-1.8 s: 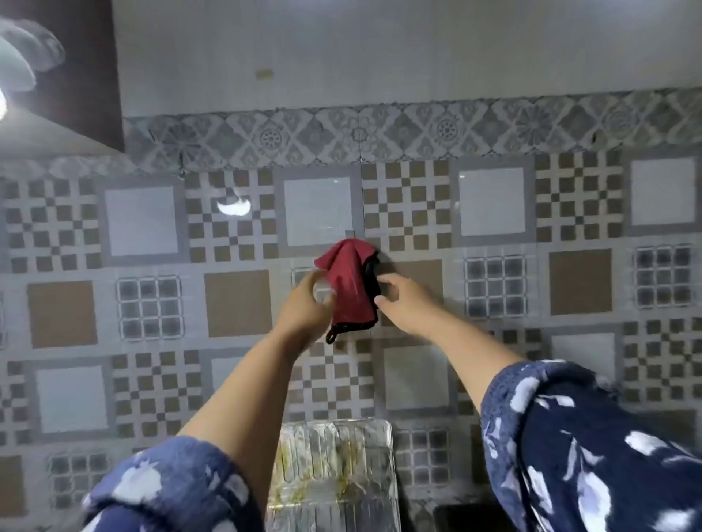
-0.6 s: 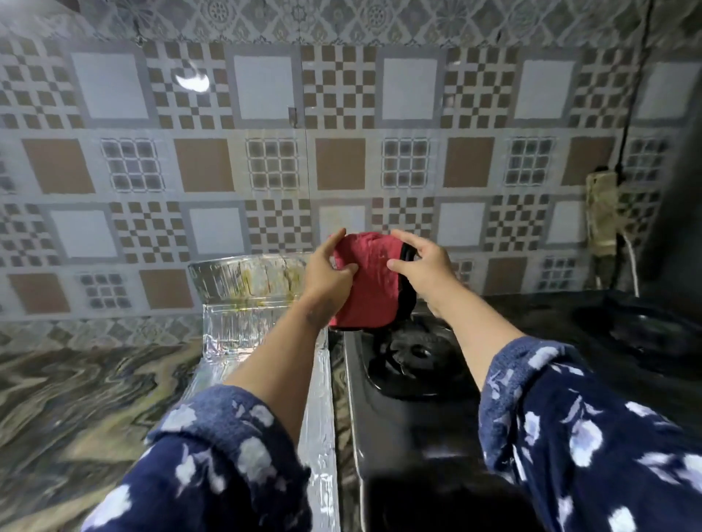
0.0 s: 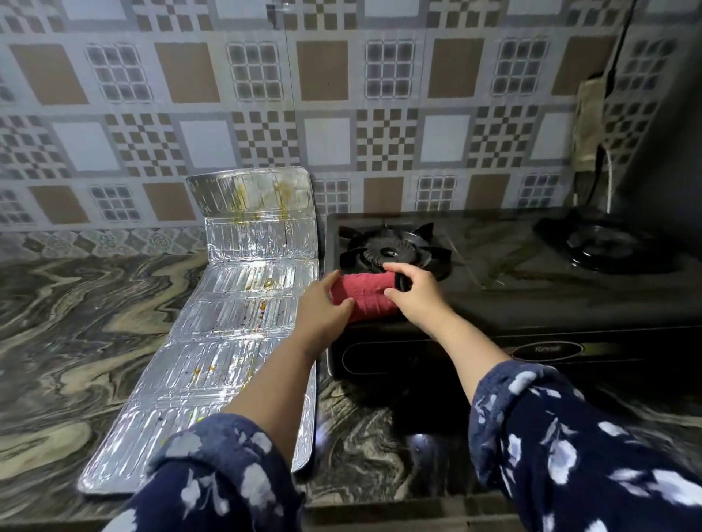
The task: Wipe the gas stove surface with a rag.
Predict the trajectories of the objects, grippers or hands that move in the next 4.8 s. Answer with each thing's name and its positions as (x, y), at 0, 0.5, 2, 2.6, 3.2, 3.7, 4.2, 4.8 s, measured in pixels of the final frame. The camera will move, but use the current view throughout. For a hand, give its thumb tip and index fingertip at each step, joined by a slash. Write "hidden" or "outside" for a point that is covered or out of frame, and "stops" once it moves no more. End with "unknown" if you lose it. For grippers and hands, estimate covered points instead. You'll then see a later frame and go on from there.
red rag with black trim: (366, 295) (348, 294) (397, 292) (461, 283) (567, 285) (598, 285) (670, 276) (684, 269)
left hand: (352, 300)/(339, 270) (337, 294)/(331, 276) (352, 299)/(353, 295) (418, 291)/(427, 286) (504, 281)/(510, 281) (554, 276)/(567, 273) (574, 269)/(586, 267) (575, 266)/(584, 266)
right hand: (383, 291)/(381, 266) (354, 303)/(347, 280) (395, 297)/(392, 280) (463, 287)/(456, 272) (574, 286)/(565, 272) (600, 289)/(590, 274) (674, 276)/(671, 269) (688, 272)/(683, 265)

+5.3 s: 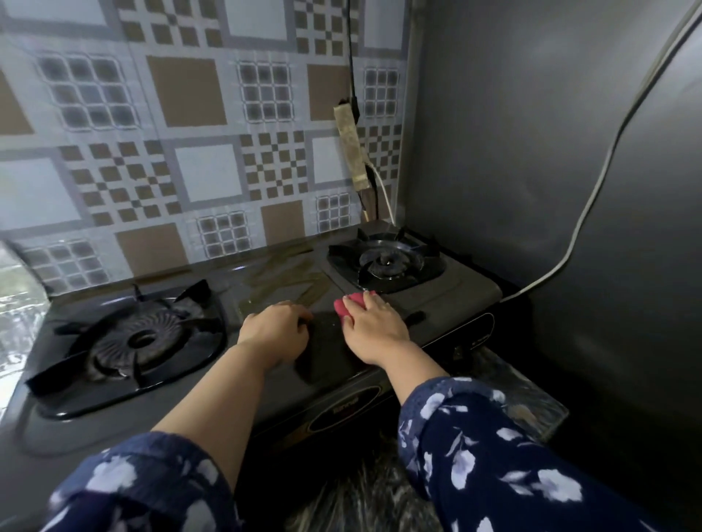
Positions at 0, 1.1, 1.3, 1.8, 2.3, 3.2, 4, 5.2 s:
red rag with black trim: (349, 304) (283, 252) (277, 245) (286, 258) (292, 248) (352, 231) (278, 263) (286, 288)
left hand: (301, 322)/(316, 313) (268, 256)/(277, 251) (261, 256)/(271, 248) (256, 261)/(264, 253) (264, 254)/(272, 244) (279, 246)/(287, 233) (245, 262)/(252, 253) (228, 300)/(238, 289)
right hand: (345, 316)/(349, 295) (281, 255)/(280, 245) (276, 247)/(274, 238) (292, 260)/(276, 248) (277, 250)/(291, 232) (343, 232)/(356, 216) (266, 258)/(272, 237) (274, 296)/(296, 278)

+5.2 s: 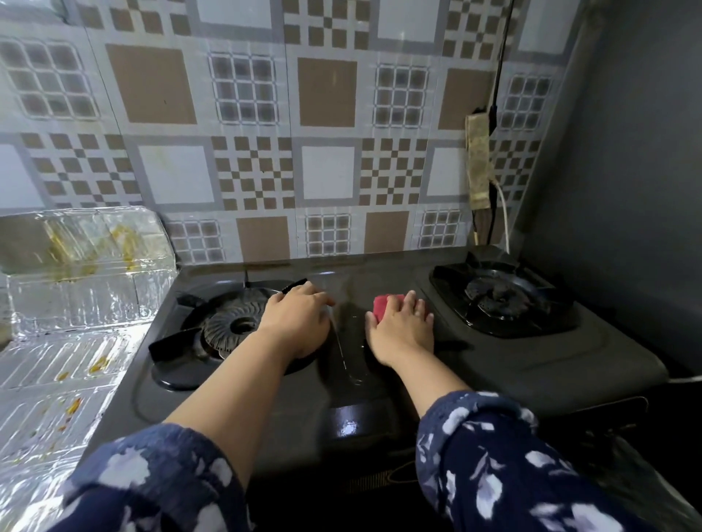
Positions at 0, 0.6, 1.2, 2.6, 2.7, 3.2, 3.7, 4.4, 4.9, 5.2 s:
red rag with black trim: (384, 305) (350, 252) (326, 301) (266, 270) (254, 270) (192, 275) (217, 270) (321, 283) (327, 381) (243, 461)
left hand: (327, 307)/(337, 296) (303, 268)/(307, 259) (307, 286)/(303, 280) (201, 283)/(167, 271) (200, 286)/(168, 289) (205, 285)/(187, 294) (202, 286)/(181, 303) (230, 295)/(230, 279) (252, 382)/(252, 349) (197, 432)/(199, 391)
right hand: (371, 311)/(396, 296) (352, 251)/(350, 247) (325, 309)/(314, 297) (264, 278)/(248, 266) (250, 277)/(234, 268) (185, 282)/(169, 271) (214, 275)/(200, 268) (317, 284)/(310, 278) (323, 391)/(317, 367) (241, 472)/(230, 447)

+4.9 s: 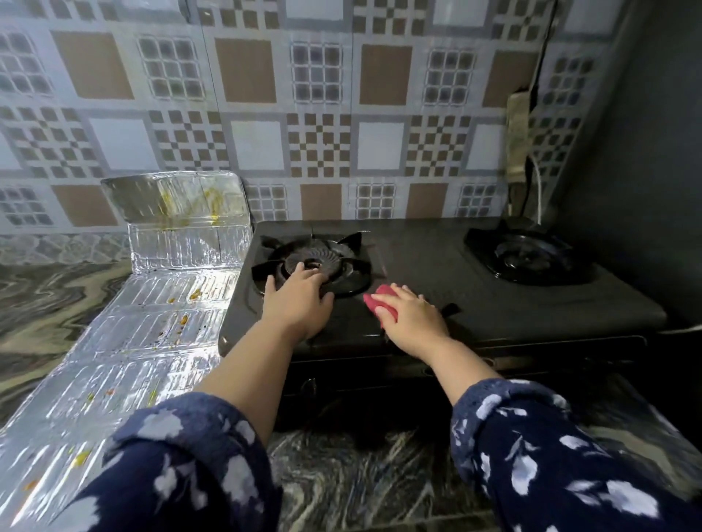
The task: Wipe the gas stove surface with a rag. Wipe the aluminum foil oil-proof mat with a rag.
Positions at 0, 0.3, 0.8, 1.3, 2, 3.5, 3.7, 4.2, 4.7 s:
red rag with black trim: (381, 301) (328, 335) (253, 441) (151, 523) outside (64, 373) (21, 436) (99, 399) (79, 439)
left hand: (330, 291)/(327, 272) (299, 313)/(295, 293) (209, 491)/(205, 455) outside outside outside outside outside (16, 475)/outside
right hand: (378, 305)/(372, 292) (328, 339)/(318, 327) (249, 449)/(232, 437) outside/(130, 522) outside (59, 380)/(55, 372) (12, 446)/(7, 436) (96, 410)/(89, 398) (66, 444)/(68, 431)

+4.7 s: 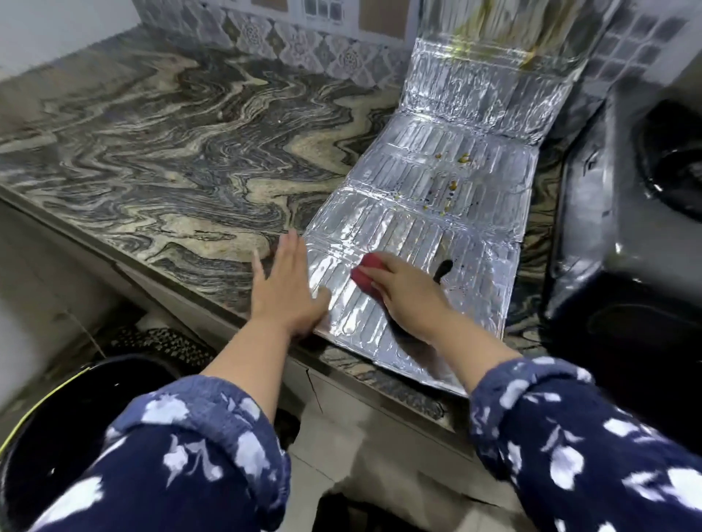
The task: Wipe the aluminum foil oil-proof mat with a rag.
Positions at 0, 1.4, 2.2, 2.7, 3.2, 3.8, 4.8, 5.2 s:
red rag with black trim: (372, 273) (416, 318) (428, 274) (416, 271) (423, 250) (468, 210) (363, 264) (330, 217)
aluminum foil oil-proof mat: (452, 170) (440, 190) (430, 197) (426, 201) (431, 198) (424, 203) (428, 225) (430, 225)
left hand: (326, 279)/(301, 232) (337, 291)/(316, 249) (338, 281)/(316, 233) (363, 249)/(345, 217) (364, 250)/(345, 217) (364, 254)/(348, 218) (308, 255)/(298, 224) (293, 258)/(294, 228)
right hand: (367, 274)/(360, 259) (418, 336)/(401, 310) (426, 287)/(421, 252) (404, 297)/(411, 252) (396, 274)/(392, 245) (447, 216)/(463, 195) (368, 285)/(349, 262) (328, 227)/(320, 213)

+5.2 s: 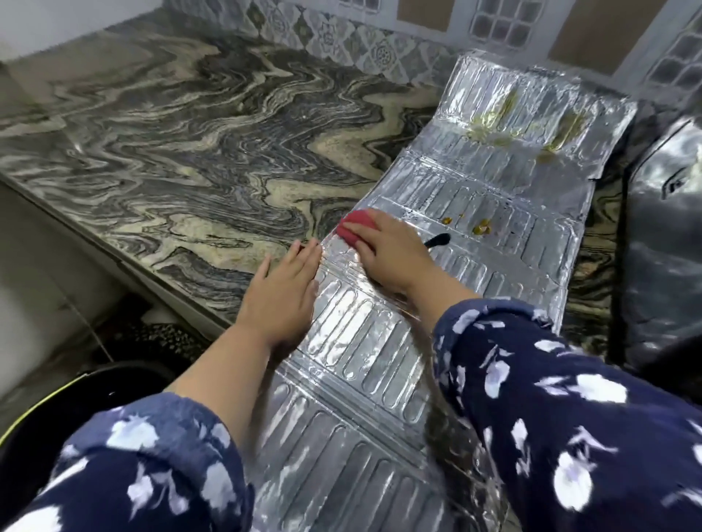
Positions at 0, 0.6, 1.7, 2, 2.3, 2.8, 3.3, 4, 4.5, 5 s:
red rag with black trim: (358, 228) (317, 273) (346, 237) (339, 250) (371, 215) (395, 224) (456, 228) (457, 238) (493, 226) (529, 222)
aluminum foil oil-proof mat: (466, 241) (458, 251) (456, 254) (455, 250) (461, 246) (462, 256) (452, 253) (451, 257) stops
left hand: (316, 274)/(318, 239) (301, 286)/(288, 245) (277, 281)/(280, 246) (302, 262)/(303, 227) (346, 225)/(357, 200) (326, 237)/(349, 204) (324, 242)/(349, 202) (375, 217)/(370, 192) (375, 228)/(369, 197) (369, 237)/(364, 205)
right hand: (356, 240)/(346, 223) (324, 295)/(305, 272) (353, 256)/(337, 231) (346, 269)/(331, 248) (374, 226)/(362, 207) (396, 237)/(386, 218) (459, 241)/(452, 219) (456, 253)/(450, 228) (488, 239)/(492, 216) (518, 231)/(528, 209)

